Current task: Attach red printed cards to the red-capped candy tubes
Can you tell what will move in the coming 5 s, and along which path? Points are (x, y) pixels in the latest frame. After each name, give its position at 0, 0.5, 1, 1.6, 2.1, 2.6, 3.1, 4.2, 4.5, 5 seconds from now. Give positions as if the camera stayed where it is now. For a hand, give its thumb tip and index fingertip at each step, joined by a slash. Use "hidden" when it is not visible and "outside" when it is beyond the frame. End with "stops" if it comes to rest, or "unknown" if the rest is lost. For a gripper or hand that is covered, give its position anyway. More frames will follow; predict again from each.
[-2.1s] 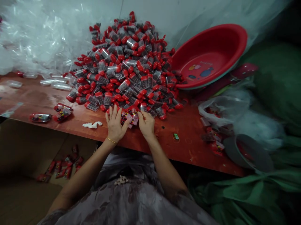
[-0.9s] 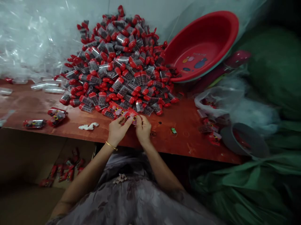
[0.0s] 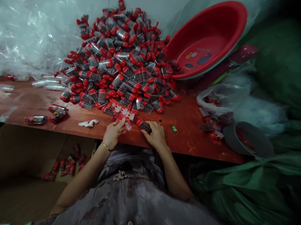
red printed card: (124, 122) (125, 124) (126, 122) (128, 121) (131, 123) (123, 119) (122, 116) hidden hidden hidden
red-capped candy tube: (143, 126) (139, 137) (139, 134) (138, 131) (137, 129) (131, 126) (128, 127) hidden hidden hidden
left hand: (127, 118)/(125, 122) (129, 120)/(129, 124) (128, 118)/(129, 124) (135, 124)/(132, 124) (139, 126)/(138, 125) (129, 122)/(131, 123) (124, 121)/(128, 123) (53, 157)/(61, 151) (112, 136)/(111, 127) (124, 122)/(126, 117)
right hand: (143, 129)/(145, 122) (141, 141)/(139, 132) (139, 137)/(139, 129) (137, 136)/(138, 127) (134, 134)/(137, 125) (136, 132)/(135, 132) (131, 132)/(130, 134) (139, 114)/(138, 108) (124, 111)/(131, 109) (118, 103)/(119, 104)

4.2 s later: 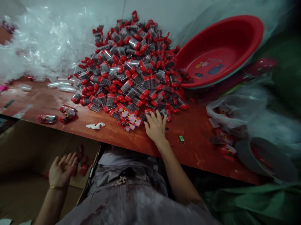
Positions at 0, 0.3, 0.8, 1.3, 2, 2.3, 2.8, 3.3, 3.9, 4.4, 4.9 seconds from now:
red printed card: hidden hidden (125, 113) (129, 120) (136, 131) (135, 128) (139, 133) (136, 130) (137, 128) (128, 122) (105, 135)
red-capped candy tube: hidden (158, 128) (158, 128) (158, 128) (158, 128) (157, 131) (151, 148) (147, 141) (144, 136) (134, 132) (111, 140)
left hand: (60, 156)/(68, 150) (118, 141)/(117, 132) (130, 127)/(132, 122) (129, 122)/(130, 124) (137, 130)/(133, 133) (137, 126)/(134, 129) (140, 129)/(136, 134) (143, 134)/(141, 134) (143, 132)/(142, 133) (134, 127)/(135, 131) (110, 138)/(114, 141)
right hand: (146, 120)/(145, 114) (131, 116)/(137, 115) (126, 107)/(126, 109) (133, 124)/(130, 124) (148, 130)/(149, 136) (152, 129)/(154, 130) (152, 147)/(150, 148) (148, 141)/(146, 140) (144, 136)/(142, 137) (138, 138)/(136, 135) (129, 136)/(132, 138)

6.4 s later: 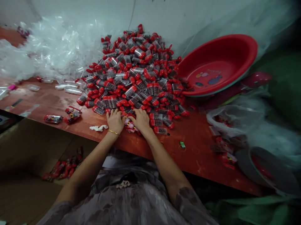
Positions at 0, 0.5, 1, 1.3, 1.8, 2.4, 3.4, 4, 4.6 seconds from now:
red printed card: (127, 115) (130, 117) (141, 129) (143, 131) (144, 133) (144, 132) (135, 126) (79, 145) hidden
red-capped candy tube: (160, 130) (160, 130) (160, 130) (160, 130) (160, 148) (152, 146) (142, 138) (87, 149) hidden
left hand: (125, 115)/(123, 113) (127, 115)/(126, 114) (141, 131)/(137, 132) (142, 127)/(138, 129) (143, 130)/(138, 132) (149, 137)/(146, 133) (144, 132)/(145, 134) (89, 148)/(93, 146) (129, 145)/(127, 134)
right hand: (129, 116)/(133, 110) (132, 116)/(129, 116) (145, 132)/(141, 135) (159, 134)/(158, 127) (162, 151)/(158, 150) (154, 149)/(150, 149) (144, 142)/(142, 141) (139, 133)/(141, 128) (134, 117)/(136, 119)

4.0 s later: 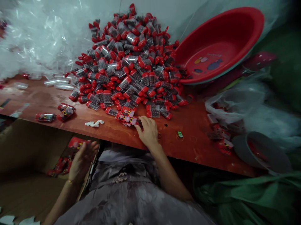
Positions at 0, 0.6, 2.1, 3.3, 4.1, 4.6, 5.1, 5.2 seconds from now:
red printed card: hidden (127, 113) (125, 125) (130, 125) (131, 126) (119, 130) hidden hidden
red-capped candy tube: (140, 124) hidden (142, 128) (138, 137) (137, 135) (126, 136) hidden hidden
red-capped candy tube: hidden hidden (154, 115) (154, 115) (154, 115) (154, 115) (137, 130) (134, 131)
left hand: (86, 145)/(90, 143) (125, 139)/(123, 128) (124, 124)/(120, 127) (137, 129)/(134, 128) (139, 129)/(137, 133) (127, 133)/(128, 137) (74, 150)/(80, 148) (88, 143)/(91, 142)
right hand: (135, 126)/(137, 122) (129, 110)/(132, 112) (140, 131)/(145, 123) (143, 140)/(139, 135) (141, 133)/(138, 133) (131, 131)/(135, 133) (134, 124)/(139, 120) (129, 118)/(135, 116)

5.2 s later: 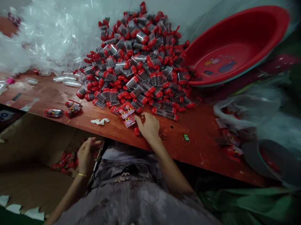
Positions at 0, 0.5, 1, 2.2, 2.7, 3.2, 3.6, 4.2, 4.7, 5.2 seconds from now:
red printed card: (127, 109) (131, 108) (127, 109) (137, 114) (138, 119) (135, 120) (133, 122) (138, 126) (133, 125) (130, 122)
red-capped candy tube: (140, 131) (140, 131) (140, 131) (140, 131) (140, 131) (143, 131) (150, 136) (152, 136) (149, 134) (144, 133)
left hand: (93, 140)/(96, 139) (128, 124)/(132, 116) (131, 111)/(130, 114) (139, 116)/(135, 118) (142, 120)/(139, 121) (135, 118)/(131, 122) (133, 119)/(130, 124) (138, 122)/(135, 127) (142, 128)/(139, 128) (140, 126)/(140, 125)
right hand: (135, 118)/(140, 116) (137, 108)/(136, 110) (133, 113)/(134, 115) (142, 119)/(139, 123) (144, 121)/(142, 127) (142, 133)/(145, 126) (152, 136)/(150, 134) (155, 144)/(151, 138) (152, 141)/(147, 137) (144, 138)/(145, 128)

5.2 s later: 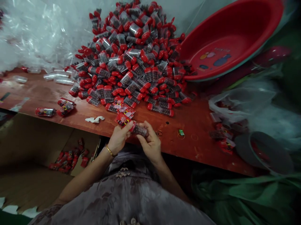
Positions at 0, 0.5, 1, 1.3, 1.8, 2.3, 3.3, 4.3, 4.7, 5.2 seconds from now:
red printed card: hidden hidden hidden hidden hidden hidden (125, 112) (129, 101) (132, 102) (130, 110)
left hand: (134, 122)/(135, 122) (135, 123)/(139, 125) (136, 122)/(137, 123) (140, 126)/(142, 125) (135, 122)/(138, 124) (136, 123)/(140, 124) unknown
right hand: (139, 134)/(140, 125) (138, 133)/(139, 133) (136, 134)/(137, 132) (138, 132)/(137, 132) (135, 130)/(136, 129) (134, 134)/(135, 130) (136, 119)/(139, 117) (132, 104)/(133, 111) (137, 103)/(138, 111) (134, 114)/(133, 119)

